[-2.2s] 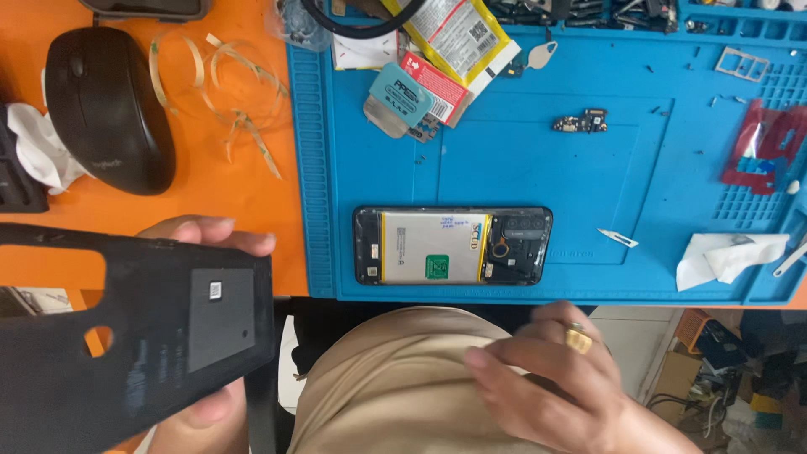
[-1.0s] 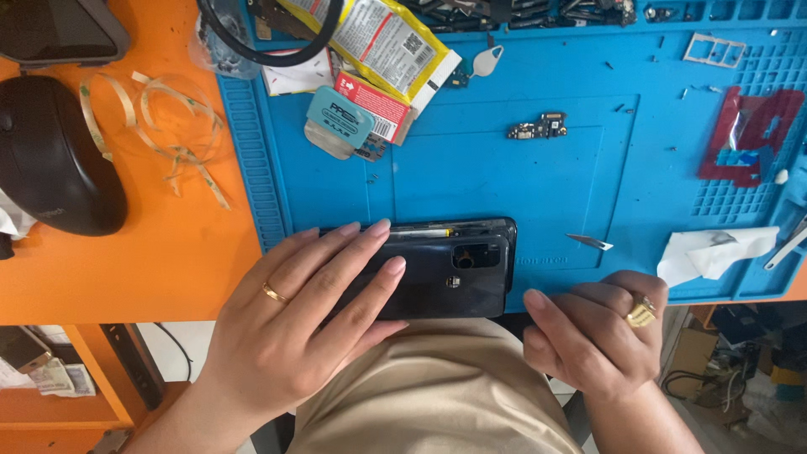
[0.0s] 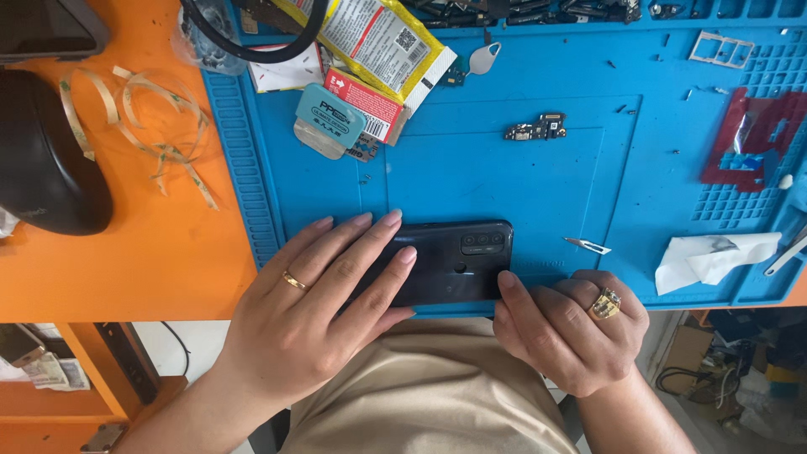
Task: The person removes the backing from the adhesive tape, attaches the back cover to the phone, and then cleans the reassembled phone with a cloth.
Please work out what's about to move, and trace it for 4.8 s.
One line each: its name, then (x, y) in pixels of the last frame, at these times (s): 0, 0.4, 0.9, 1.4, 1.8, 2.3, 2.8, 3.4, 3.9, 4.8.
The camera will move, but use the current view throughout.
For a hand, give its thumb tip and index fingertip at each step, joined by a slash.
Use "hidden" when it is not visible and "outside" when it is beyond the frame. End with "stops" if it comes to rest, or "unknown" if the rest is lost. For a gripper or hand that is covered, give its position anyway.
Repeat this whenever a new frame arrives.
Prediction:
black phone back cover: (414, 265) (413, 266) (414, 266) (417, 267) (407, 267) (408, 268) (413, 279) (399, 280) (398, 389) outside
black smartphone: (414, 262) (414, 262) (414, 262) (414, 262) (414, 262) (414, 262) (414, 274) (402, 276) (399, 391) outside
left hand: (424, 310)/(413, 258) (422, 310)/(414, 259) (419, 310)/(415, 261) (422, 314)/(410, 262) (432, 303)/(447, 276) (402, 293)/(451, 284) (400, 308)/(429, 295) (400, 289)/(421, 280) outside outside
right hand: (500, 316)/(502, 288) (497, 315)/(492, 285) (495, 312)/(494, 282) (479, 291)/(485, 234) (480, 269)/(483, 230) (488, 286)/(480, 257) (479, 316)/(482, 294) (464, 307)/(464, 295) (547, 375)/(517, 360) (538, 390)/(547, 361)

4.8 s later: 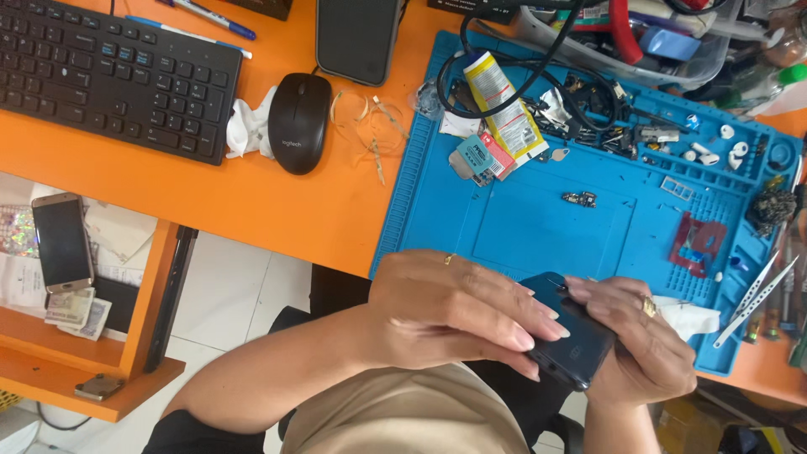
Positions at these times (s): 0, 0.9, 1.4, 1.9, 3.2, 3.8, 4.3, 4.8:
black phone back cover: (536, 325) (576, 319) (579, 346) (573, 305) hidden (518, 265) (524, 263) (530, 262)
black smartphone: (536, 328) (571, 324) (567, 348) (559, 308) (476, 271) (502, 258) (526, 225) (542, 232)
white cleaning cloth: (685, 318) (685, 318) (685, 318) (685, 318) (658, 322) outside outside outside
left hand: (532, 381)/(529, 344) (512, 322)/(526, 298) (542, 360)/(529, 328) (535, 308)/(518, 288) (451, 302)/(512, 355) (502, 283)/(566, 273) (508, 274)/(504, 187) (519, 280)/(521, 194)
right hand: (586, 326)/(591, 312) (639, 364)/(645, 335) (651, 383)/(643, 360) (702, 342)/(627, 315) (690, 332)/(699, 324) outside unknown

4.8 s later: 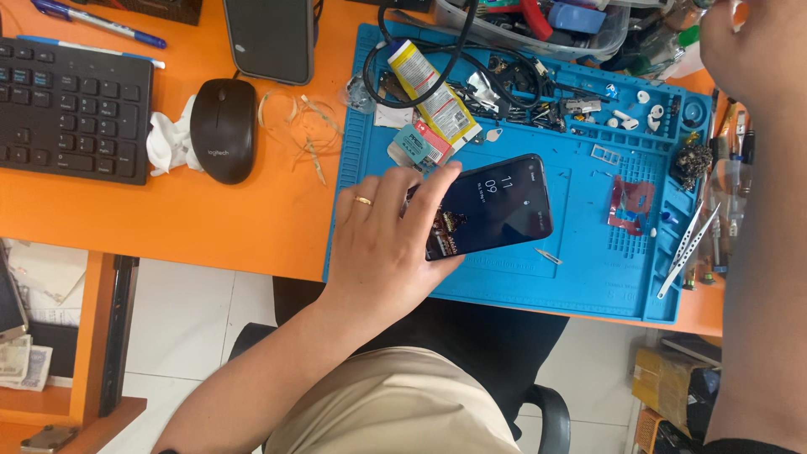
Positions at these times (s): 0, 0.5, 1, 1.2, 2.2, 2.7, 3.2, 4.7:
black phone back cover: (458, 239) (464, 237) (503, 268) (514, 305) (518, 337) (516, 285) (513, 266) (499, 299)
black smartphone: (479, 209) (464, 237) (503, 268) (511, 304) (515, 335) (514, 284) (510, 265) (499, 299)
white cleaning cloth: (739, 60) (719, 39) (484, 280) (524, 271) (568, 279) (450, 361) (479, 315) (467, 317)
left hand: (467, 260)/(449, 175) (427, 259)/(508, 218) (450, 268)/(528, 245) (460, 310)/(540, 278) (483, 326)/(565, 267) (512, 265)/(556, 214) (458, 224)/(548, 205) (425, 286)/(525, 276)
right hand: outside/(723, 7) (731, 66)/(699, 70) (510, 297)/(488, 302) (530, 281)/(539, 279) (557, 301)/(549, 304) (446, 369)/(450, 379) (477, 336)/(486, 329) (471, 326)/(471, 329)

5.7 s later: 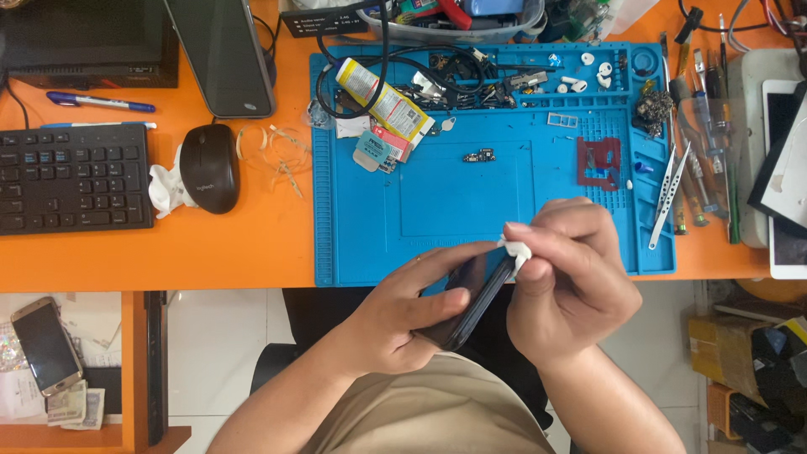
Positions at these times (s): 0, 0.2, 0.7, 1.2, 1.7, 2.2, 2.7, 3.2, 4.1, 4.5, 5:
black phone back cover: (485, 300) (441, 332) (329, 215) (449, 264) (446, 269) (423, 273) (423, 285) (434, 277) (458, 301) (463, 311) (462, 309)
black smartphone: (472, 298) (436, 331) (329, 215) (449, 264) (446, 269) (423, 273) (423, 285) (434, 277) (458, 301) (463, 311) (462, 309)
white cleaning cloth: (516, 251) (465, 266) (473, 280) (472, 231) (480, 226) (453, 265) (464, 266) (467, 248) (531, 269) (523, 280) (518, 284)
left hand: (458, 323)/(463, 304) (440, 343)/(465, 217) (310, 251)/(405, 183) (385, 282)/(464, 228) (398, 288)/(462, 234) (363, 273)/(423, 221) (372, 308)/(435, 229) (388, 293)/(435, 229) (400, 301)/(482, 253) (417, 317)/(479, 264) (428, 302)/(458, 249)
right hand: (524, 273)/(507, 240) (485, 288)/(467, 260) (477, 288)/(464, 283) (471, 244)/(462, 251) (485, 241)/(468, 247) (448, 279)/(436, 278) (457, 278)/(450, 278) (466, 261)/(455, 262) (534, 285)/(499, 249) (471, 302)/(476, 303) (493, 292)/(475, 287)

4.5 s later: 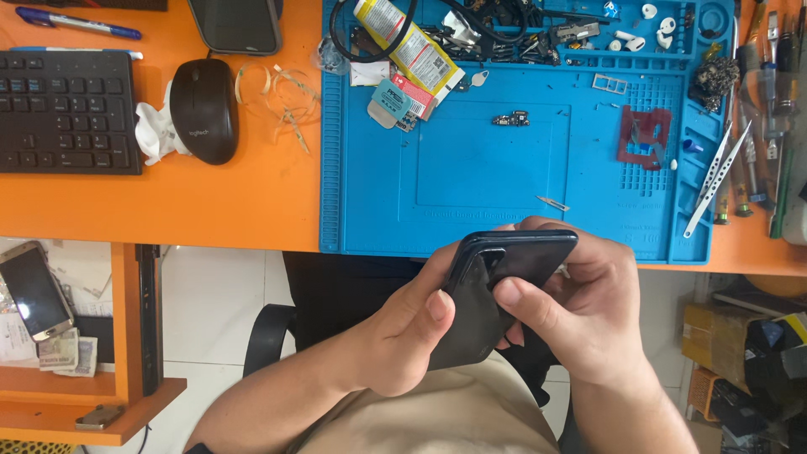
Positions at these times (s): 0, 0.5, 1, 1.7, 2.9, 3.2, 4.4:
black phone back cover: (489, 299) (488, 297) (485, 278) (492, 273) (465, 268) (458, 278) hidden
black smartphone: (489, 299) (488, 297) (485, 275) (492, 270) (465, 268) (458, 278) (487, 230)
white cleaning cloth: (564, 270) (552, 272) (543, 274) (538, 271) (466, 320) (446, 297) (542, 246)
left hand: (441, 306)/(509, 245) (454, 289)/(487, 227) (482, 309)/(471, 242) (483, 314)/(476, 246) (405, 224)/(458, 165) (409, 246)/(489, 198) (472, 255)/(501, 207)
right hand: (502, 291)/(503, 289) (527, 281)/(501, 271) (509, 280)/(523, 290) (505, 282)/(509, 285) (488, 306)/(485, 326) (465, 294)/(448, 303) (541, 258)/(569, 248)

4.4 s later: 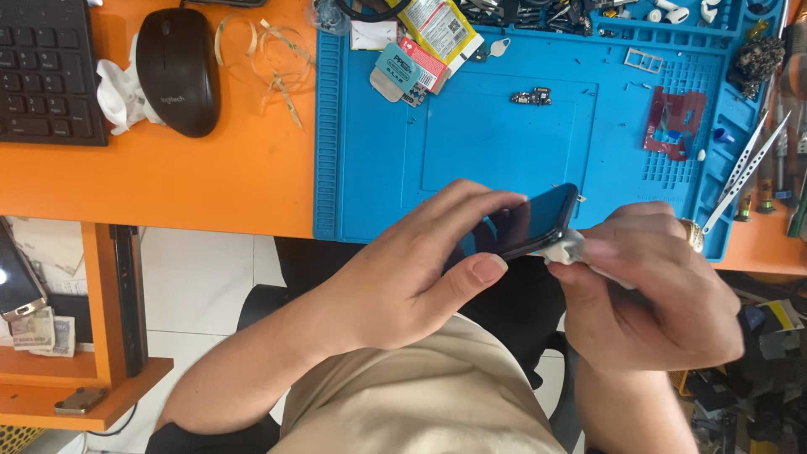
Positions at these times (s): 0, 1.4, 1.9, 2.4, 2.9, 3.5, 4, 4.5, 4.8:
black smartphone: (511, 232) (422, 189) (421, 193) (412, 182) (392, 176) (403, 187) (425, 183) (429, 196) (431, 197)
white cleaning cloth: (567, 250) (437, 183) (578, 151) (403, 215) (359, 185) (497, 150) (357, 195) (475, 174) (482, 190)
left hand: (497, 265)/(523, 203) (396, 254)/(353, 185) (393, 262)/(350, 189) (379, 253)/(344, 169) (355, 245)/(334, 161) (390, 257)/(339, 167) (376, 256)/(311, 176) (383, 267)/(316, 177) (386, 267)/(322, 187)
right hand: (567, 264)/(599, 254) (440, 177)/(443, 186) (590, 147)/(598, 155) (416, 229)/(409, 228) (366, 183)/(354, 192) (493, 149)/(508, 154) (366, 198)/(352, 201) (476, 174)/(474, 185) (481, 192)/(478, 207)

